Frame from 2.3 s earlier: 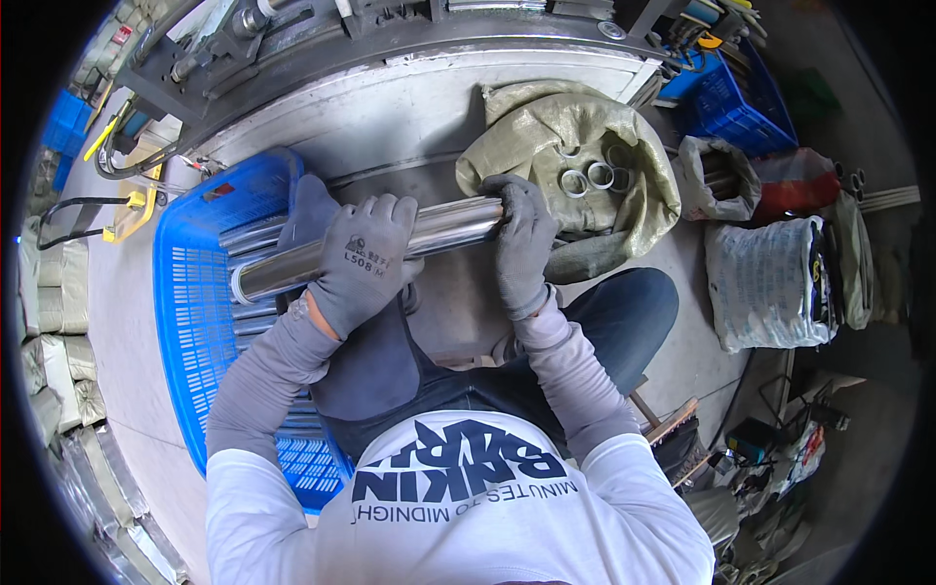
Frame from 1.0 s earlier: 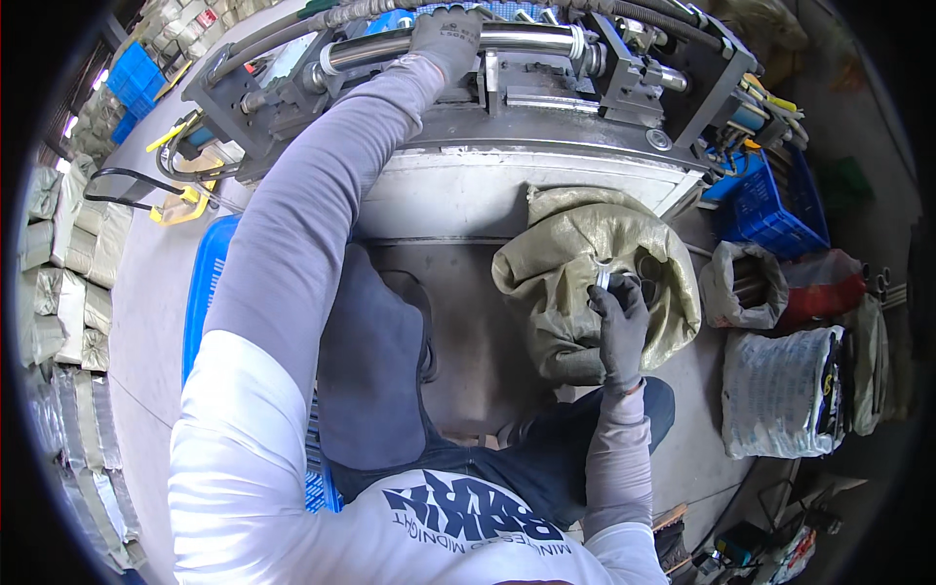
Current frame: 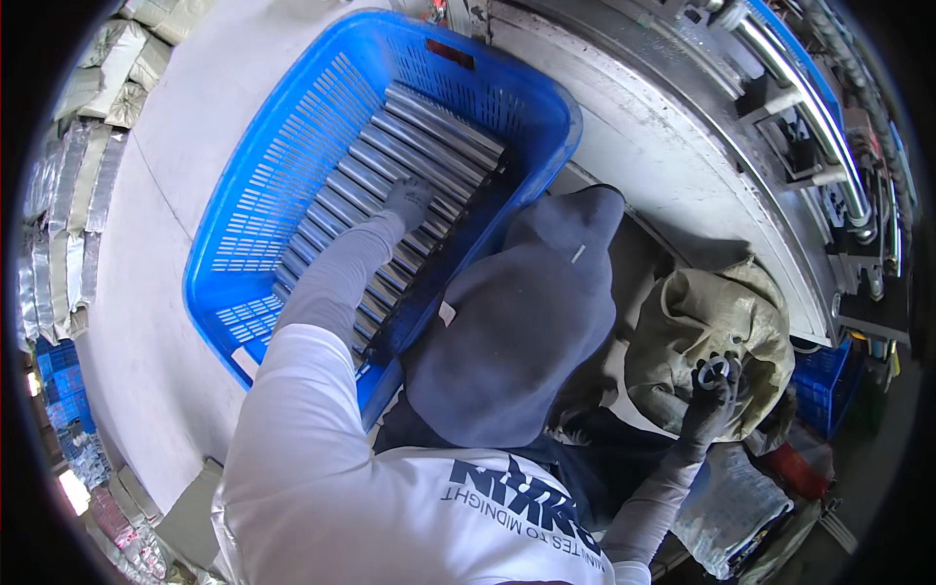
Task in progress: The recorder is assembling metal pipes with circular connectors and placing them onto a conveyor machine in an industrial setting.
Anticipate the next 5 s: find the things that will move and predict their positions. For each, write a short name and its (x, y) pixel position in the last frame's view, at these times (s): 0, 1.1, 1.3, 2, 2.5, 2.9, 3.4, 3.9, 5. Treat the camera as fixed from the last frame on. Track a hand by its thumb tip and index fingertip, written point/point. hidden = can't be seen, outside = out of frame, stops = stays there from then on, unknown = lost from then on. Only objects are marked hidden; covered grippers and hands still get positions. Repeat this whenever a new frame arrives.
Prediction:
shiny steel pipe: hidden (457, 166) (505, 161) (625, 354) (606, 336) (667, 322) (669, 346) (644, 338) (649, 363)
white ring connector: (715, 371) (694, 373) (687, 368) (690, 394) (669, 369) (710, 387) (568, 328) (513, 292) (521, 287)
white ring connector: hidden hidden hidden hidden hidden hidden hidden (737, 376) (707, 390)
left hand: (418, 209)/(423, 198) (482, 170)/(494, 124) (506, 198)/(519, 159) (617, 364)/(653, 340) (614, 359)/(651, 341) (624, 348)/(646, 315) (651, 348)/(692, 323) (626, 347)/(664, 316) (624, 361)/(662, 334)
right hand: (721, 377)/(723, 359) (704, 363)/(698, 338) (712, 360)/(693, 335) (712, 391)/(698, 365) (693, 366)/(680, 345) (727, 379)/(719, 356) (722, 347)/(728, 341) (733, 381)/(747, 365) (724, 394)/(716, 365)

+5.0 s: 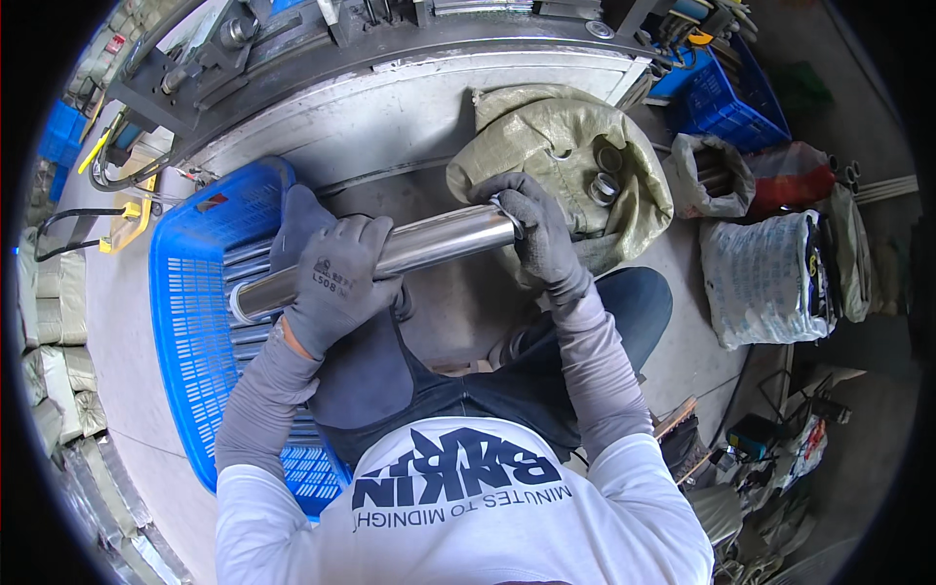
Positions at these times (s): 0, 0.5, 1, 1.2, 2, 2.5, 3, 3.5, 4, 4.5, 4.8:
shiny steel pipe: (374, 259) (376, 259) (348, 266) (336, 160) outside (294, 3) stops
shiny steel pipe: hidden hidden hidden hidden hidden hidden hidden (244, 290) (309, 281) (340, 260) (345, 267)
white ring connector: (238, 303) (241, 303) (219, 310) (193, 212) (249, 22) hidden hidden hidden hidden (259, 19) (259, 19)
white ring connector: (509, 218) (511, 224) (487, 235) (516, 135) outside outside outside hidden hidden hidden hidden
white ring connector: hidden hidden hidden hidden (568, 172) (572, 189) (536, 211) (489, 216) (480, 209) (468, 224) (470, 228)
left hand: (393, 274)/(387, 230) (396, 273)/(392, 227) (378, 284)/(382, 235) (377, 177)/(385, 117) (389, 6)/outside (256, 301)/(250, 291) (321, 300)/(323, 286) (251, 296)/(234, 263) (349, 288)/(350, 237) (383, 266)/(382, 217) (392, 275)/(394, 226)
right hand: (506, 205)/(484, 194) (516, 201)/(493, 195) (580, 170)/(595, 163) (594, 185)/(604, 181) (586, 165)/(568, 148) (562, 202)/(566, 161) (531, 223)/(528, 188) (509, 185)/(467, 191) (498, 200)/(483, 173) (475, 231)/(479, 193) (479, 218)/(461, 197)

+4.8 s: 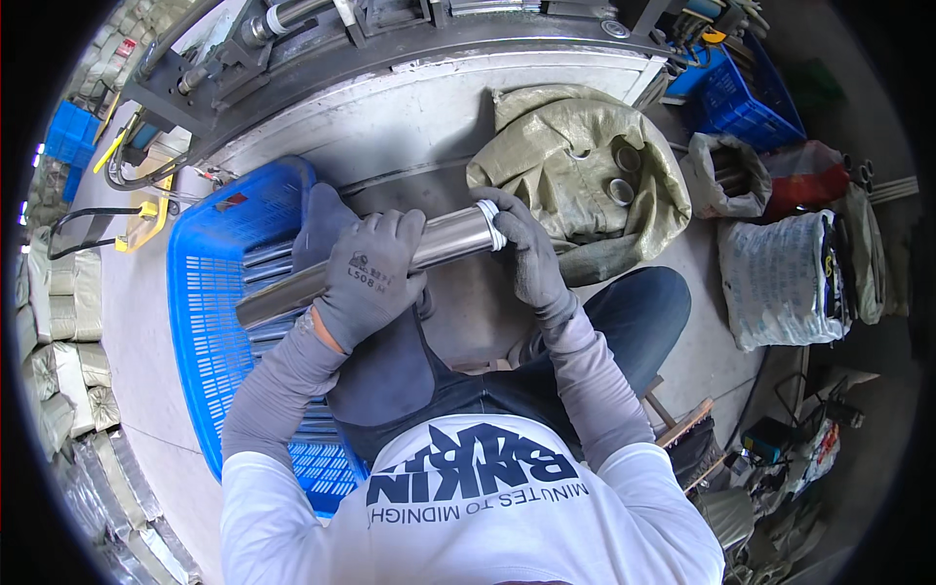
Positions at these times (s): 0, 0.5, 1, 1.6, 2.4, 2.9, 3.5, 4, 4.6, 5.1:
shiny steel pipe: (369, 263) (371, 266) (368, 268) (364, 272) (402, 171) (397, 247) (387, 255) (385, 250) outside outside
white ring connector: (493, 225) (494, 232) (494, 236) (483, 240) (246, 258) (257, 297) (256, 299) (249, 294) (234, 49) (278, 19)
white ring connector: hidden hidden hidden hidden hidden (536, 201) (524, 217) (517, 218) outside outside
left hand: (415, 272)/(417, 223) (426, 275)/(428, 233) (425, 280)/(428, 237) (432, 276)/(435, 234) (392, 196)/(383, 142) (416, 262)/(412, 220) (420, 268)/(414, 224) (403, 275)/(403, 224) (402, 13)/outside outside
right hand: (502, 215)/(484, 195) (505, 209)/(480, 206) (502, 213)/(482, 207) (492, 215)/(473, 215) (605, 181)/(619, 173) (553, 176)/(517, 176) (524, 197)/(500, 190) (565, 166)/(571, 167) (574, 159)/(583, 154) (571, 160)/(585, 151)

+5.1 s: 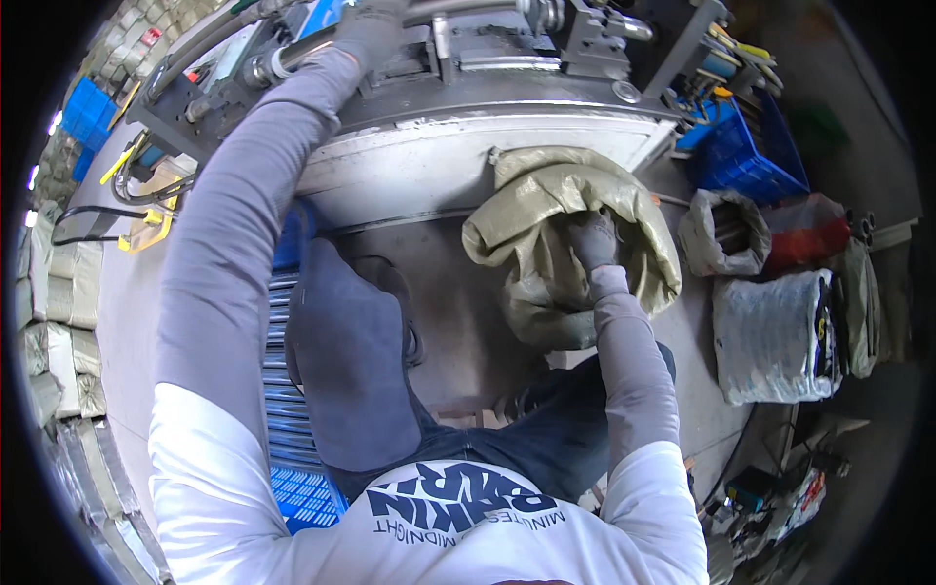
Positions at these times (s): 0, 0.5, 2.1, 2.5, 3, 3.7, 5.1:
olive woven sack: (573, 243) (578, 250) (604, 202) (584, 222) (601, 210) (588, 246) (594, 235)
left hand: (396, 42)/outside (508, 266)/(491, 225) (499, 169)/(504, 167) (473, 193)/(478, 195) (480, 181)/(494, 184) (553, 195)/(537, 157) (579, 145)/(582, 111)
right hand: (567, 220)/(583, 211) (659, 269)/(677, 255) (694, 211)/(710, 190) (589, 303)/(606, 284) (648, 244)/(637, 245) (638, 251)/(644, 246) (691, 217)/(715, 212)

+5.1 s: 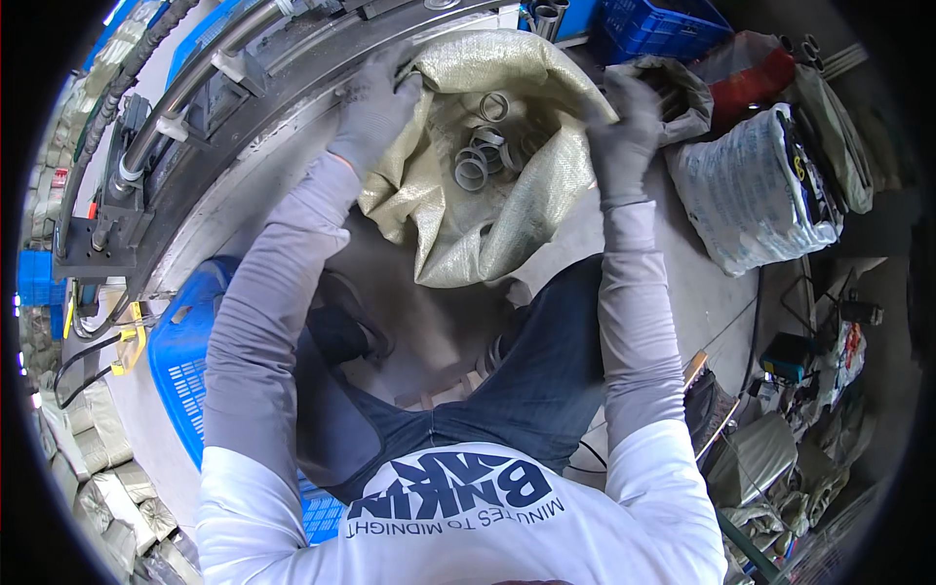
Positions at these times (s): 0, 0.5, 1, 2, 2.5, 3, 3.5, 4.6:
shiny steel pipe: hidden hidden hidden hidden (287, 396) (190, 384) (283, 354) (287, 289)
white ring connector: hidden hidden hidden (472, 249) (456, 252) (406, 249) (380, 285) (429, 233)
left hand: (417, 77)/(409, 42) (408, 139)/(397, 95) (211, 393)/(193, 385) (320, 386)/(310, 374) (312, 388)/(307, 378) (207, 376)/(176, 351) (329, 344)/(302, 303) (308, 357)/(299, 326)
right hand: (584, 94)/(610, 78) (509, 152)/(518, 134) (536, 132)/(533, 114) (472, 244)/(467, 217) (457, 242)/(446, 220) (416, 210)/(370, 230) (373, 264)/(359, 253) (414, 223)/(402, 217)

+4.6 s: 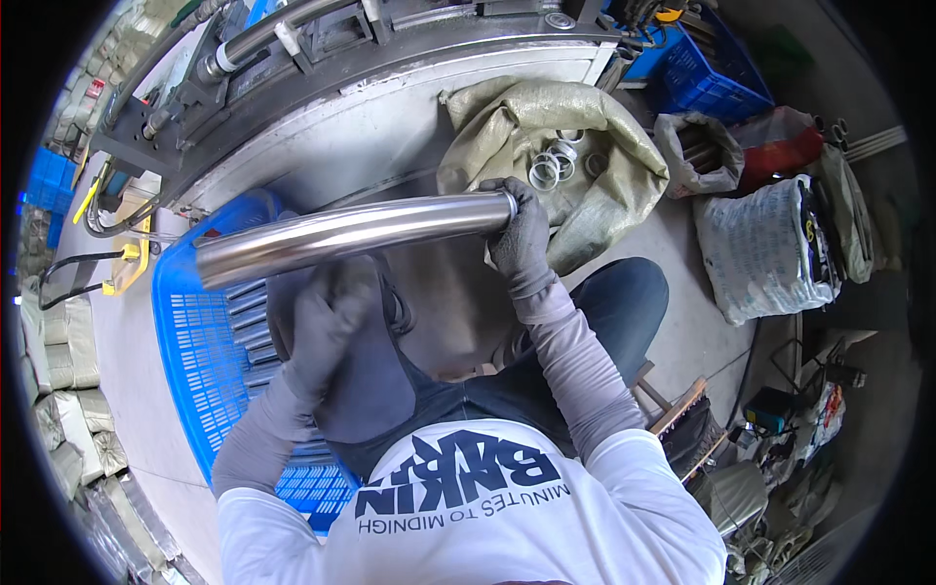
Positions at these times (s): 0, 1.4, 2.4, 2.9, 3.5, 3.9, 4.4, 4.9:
shiny steel pipe: (354, 228) (356, 277) (349, 278) (310, 270) (307, 64) outside (325, 3) (325, 3)
white ring connector: (509, 209) (231, 334) (230, 332) (199, 238) (185, 144) (201, 56) (215, 70) (215, 70)
white ring connector: hidden (498, 227) (467, 234) (385, 214) (465, 13) outside outside outside
left hand: (365, 298)/(361, 266) (377, 288)/(369, 243) (369, 295)/(364, 240) (312, 313)/(295, 256) (322, 78)/(320, 31) outside (301, 133)/(294, 93) (327, 429)/(323, 420)
right hand: (499, 196)/(485, 189) (468, 216)/(469, 188) (461, 221)/(442, 204) (539, 172)/(538, 160) (536, 192)/(543, 163) (537, 181)/(544, 175) (553, 175)/(564, 151) (590, 156)/(586, 150)

